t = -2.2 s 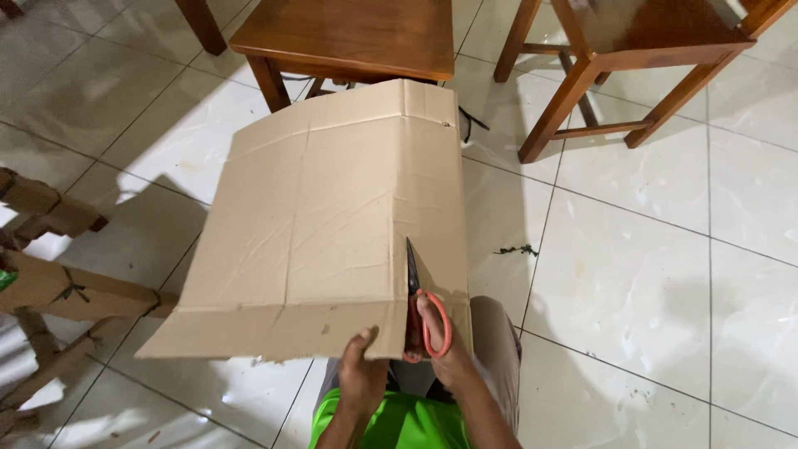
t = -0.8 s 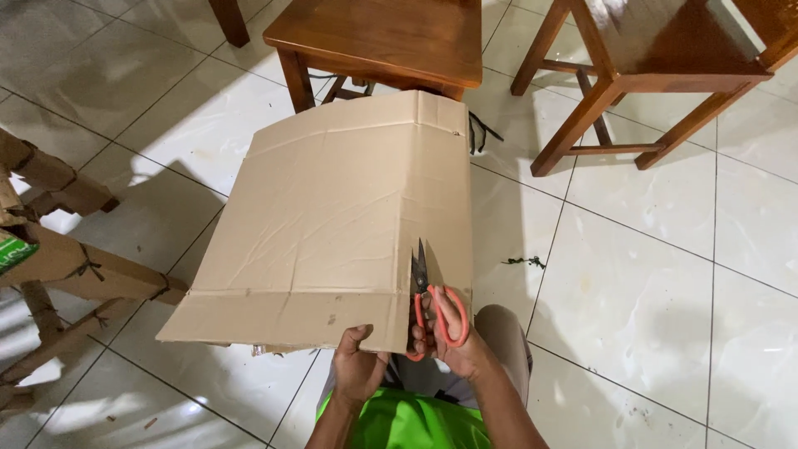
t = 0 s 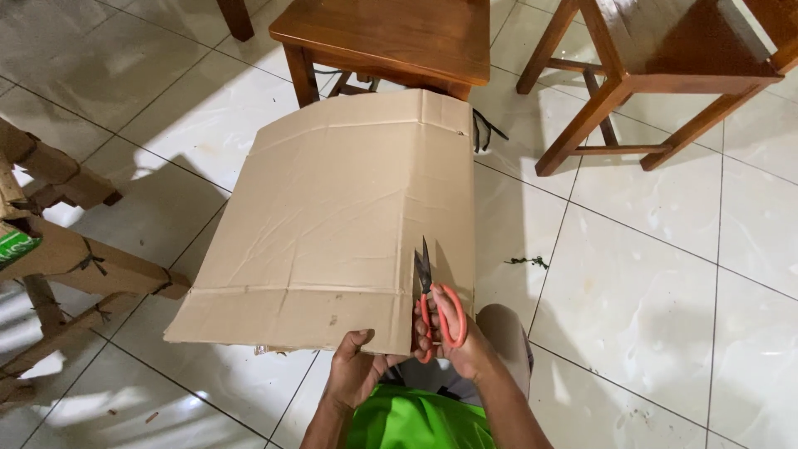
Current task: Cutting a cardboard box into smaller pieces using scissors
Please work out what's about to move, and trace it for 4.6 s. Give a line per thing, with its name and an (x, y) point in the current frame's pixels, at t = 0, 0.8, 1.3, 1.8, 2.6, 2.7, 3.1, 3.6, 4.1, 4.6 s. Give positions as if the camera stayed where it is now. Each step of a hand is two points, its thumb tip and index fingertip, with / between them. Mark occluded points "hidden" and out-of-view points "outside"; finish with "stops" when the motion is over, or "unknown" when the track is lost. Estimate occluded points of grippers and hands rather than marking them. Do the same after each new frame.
brown cardboard box: (352, 227) (350, 221) (348, 220) (349, 215) (346, 222) (347, 220) (348, 218) (360, 209) (354, 217) (350, 213)
red-handled scissors: (430, 294) (427, 283) (421, 281) (416, 280) (412, 275) (412, 274) (420, 275) (444, 268) (435, 282) (431, 260)
left hand: (369, 331)/(397, 313) (364, 330)/(393, 305) (362, 335)/(393, 315) (353, 335)/(381, 318) (376, 367)/(370, 368) (370, 362)/(364, 355) (348, 333)/(385, 296) (357, 340)/(402, 307) (363, 340)/(402, 310) (364, 329)/(397, 304)
right hand: (434, 290)/(416, 314) (434, 273)/(417, 297) (429, 273)/(417, 300) (414, 278)/(415, 306) (414, 266)/(409, 287) (415, 265)/(410, 286) (422, 268)/(415, 287) (453, 260)/(438, 300) (428, 276)/(427, 311) (431, 253)/(419, 280)

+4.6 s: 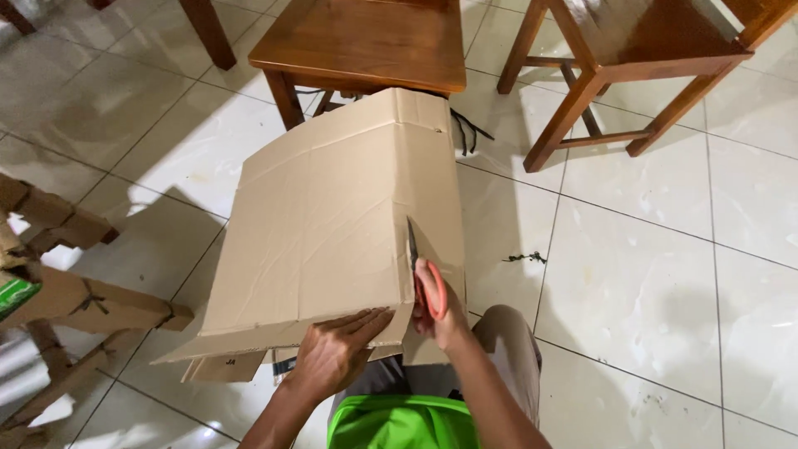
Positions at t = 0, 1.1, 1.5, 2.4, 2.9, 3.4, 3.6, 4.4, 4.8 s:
red-handled scissors: (420, 267) (405, 267) (407, 252) (401, 242) (400, 227) (397, 228) (397, 223) (395, 222) (390, 209)
left hand: (361, 342)/(391, 314) (345, 357)/(376, 321) (341, 353)/(369, 317) (339, 355)/(366, 318) (332, 359)/(364, 322) (339, 361)/(363, 329) (333, 364)/(363, 328) (335, 370)/(361, 334) (329, 373)/(357, 337)
right hand: (419, 260)/(411, 288) (400, 270)/(415, 291) (415, 288)/(407, 239) (391, 235)/(393, 243) (393, 229)/(398, 217) (390, 216)/(391, 249) (388, 207)/(398, 244) (386, 211)/(386, 235) (381, 196)/(380, 227)

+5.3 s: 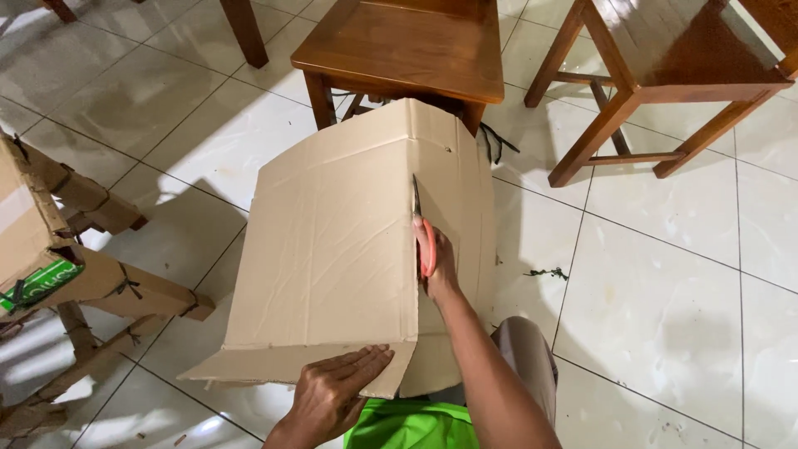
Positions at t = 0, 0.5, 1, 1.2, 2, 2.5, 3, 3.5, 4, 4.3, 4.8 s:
brown cardboard box: (362, 249) (359, 251) (356, 261) (356, 260) (375, 264) (384, 263) (388, 262) (387, 263) (386, 261) (385, 263) (378, 264)
red-handled scissors: (423, 224) (422, 216) (412, 227) (414, 228) (442, 237) (458, 214) (454, 217) (451, 210) (450, 196) (454, 196) (448, 193)
left hand: (351, 393)/(389, 356) (356, 391)/(388, 357) (406, 372)/(398, 328) (409, 328)/(381, 271) (412, 326)/(411, 272) (427, 321)/(428, 269) (422, 332)/(428, 276) (419, 334)/(425, 277) (416, 340)/(424, 280) (415, 349)/(423, 288) (409, 360)/(415, 296)
right hand: (415, 218)/(419, 246) (413, 207)/(420, 238) (406, 220)/(407, 237) (407, 222)/(407, 238) (439, 239)/(431, 236) (455, 209)/(440, 215) (452, 213)/(440, 223) (443, 216)/(443, 239) (444, 188)/(451, 222) (447, 186)/(447, 211) (445, 185)/(444, 205)

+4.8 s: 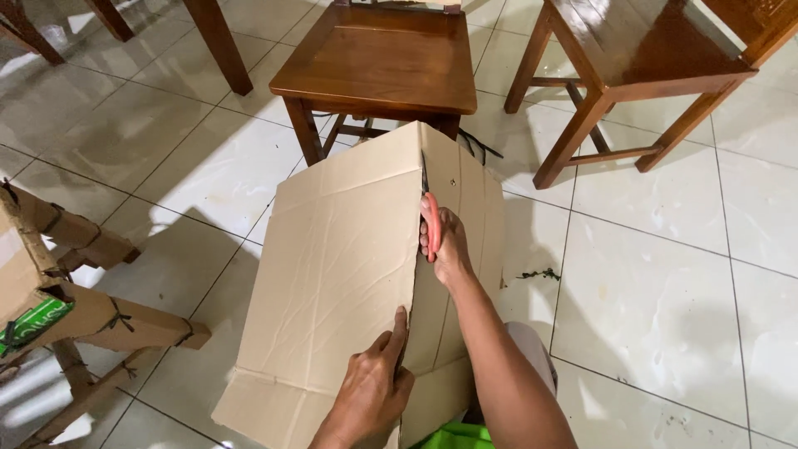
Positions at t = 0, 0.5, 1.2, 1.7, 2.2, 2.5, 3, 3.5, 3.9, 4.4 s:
brown cardboard box: (365, 279) (365, 277) (369, 275) (359, 273) (350, 278) (343, 281) (345, 278) (348, 282) (346, 273) (346, 275)
red-handled scissors: (429, 205) (429, 193) (437, 191) (423, 181) (411, 179) (400, 202) (402, 187) (424, 235) (453, 343) (485, 385)
left hand: (402, 373)/(404, 308) (400, 371)/(402, 307) (403, 383)/(403, 312) (406, 383)/(403, 315) (396, 399)/(395, 336) (360, 394)/(388, 350) (372, 383)/(394, 352) (383, 381)/(373, 330) (374, 337)/(356, 304) (354, 373)/(313, 366)
right hand: (426, 197)/(427, 216) (422, 194)/(419, 190) (433, 182)/(430, 194) (416, 173)/(413, 198) (406, 177)/(408, 175) (391, 205)/(405, 228) (389, 190)/(400, 210) (416, 242)/(421, 254) (441, 341)/(446, 350) (479, 376)/(477, 389)

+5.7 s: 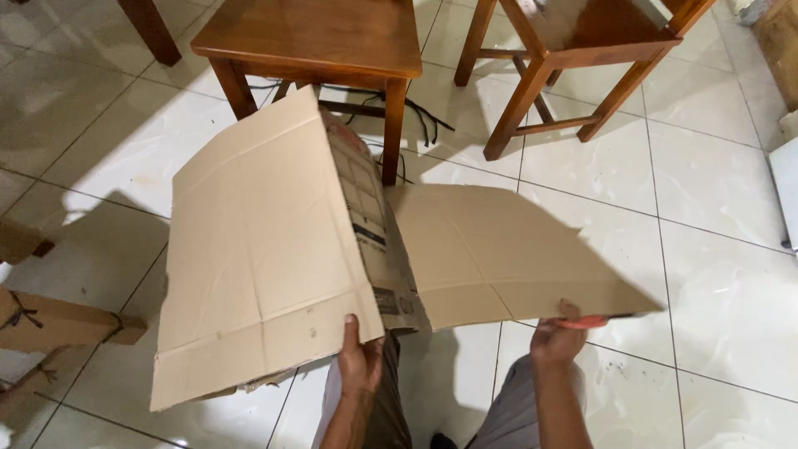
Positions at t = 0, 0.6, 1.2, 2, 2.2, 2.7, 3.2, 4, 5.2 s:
brown cardboard box: (349, 249) (354, 257) (338, 252) (337, 238) (338, 249) (337, 251) (329, 260) (312, 258) (317, 259)
red-handled scissors: (596, 321) (560, 302) (399, 312) (460, 299) (457, 302) (438, 296) (432, 303) (437, 296) (441, 291)
left hand: (350, 316)/(363, 305) (354, 338)/(369, 325) (351, 351)/(369, 364) (300, 374)/(278, 385) (263, 392)/(234, 347) (252, 388)/(224, 346) (204, 398)/(204, 402) (109, 425)/(131, 427) (303, 360)/(302, 369)
right hand: (559, 305)/(568, 308) (543, 295)/(546, 298) (399, 338)/(405, 320) (456, 318)/(460, 305) (455, 319)/(458, 306) (437, 320)/(439, 305) (431, 323)/(433, 312) (456, 305)/(458, 303) (448, 316)/(450, 298)

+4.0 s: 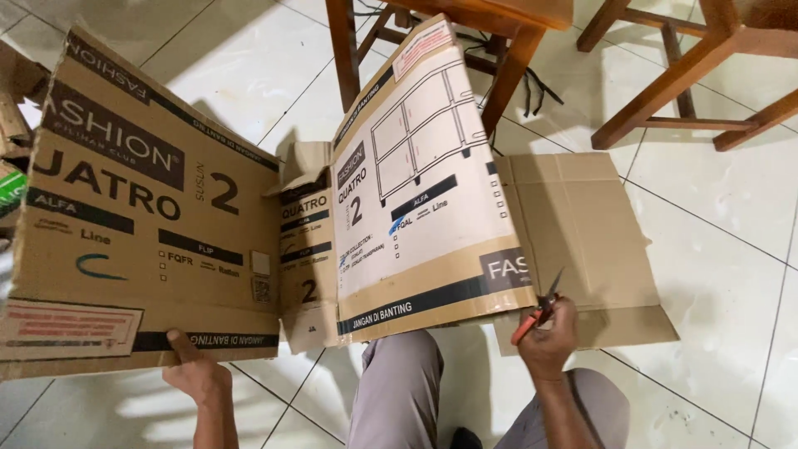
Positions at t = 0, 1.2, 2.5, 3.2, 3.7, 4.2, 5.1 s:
brown cardboard box: (387, 218) (386, 218) (413, 206) (351, 204) (357, 200) (387, 208) (384, 210)
red-handled scissors: (540, 309) (529, 296) (461, 346) (438, 323) stops
left hand: (171, 332)/(188, 337) (351, 316)/(348, 323) (378, 288)/(368, 288) (281, 301)/(276, 291) (286, 292)/(282, 276) (294, 307)/(284, 286) (382, 334)/(353, 274)
right hand: (535, 311)/(539, 310) (514, 315)/(521, 296) (447, 355)/(454, 357) (431, 297)/(425, 301) (424, 310)/(429, 307) (552, 259)/(547, 254) (496, 279)/(492, 275)

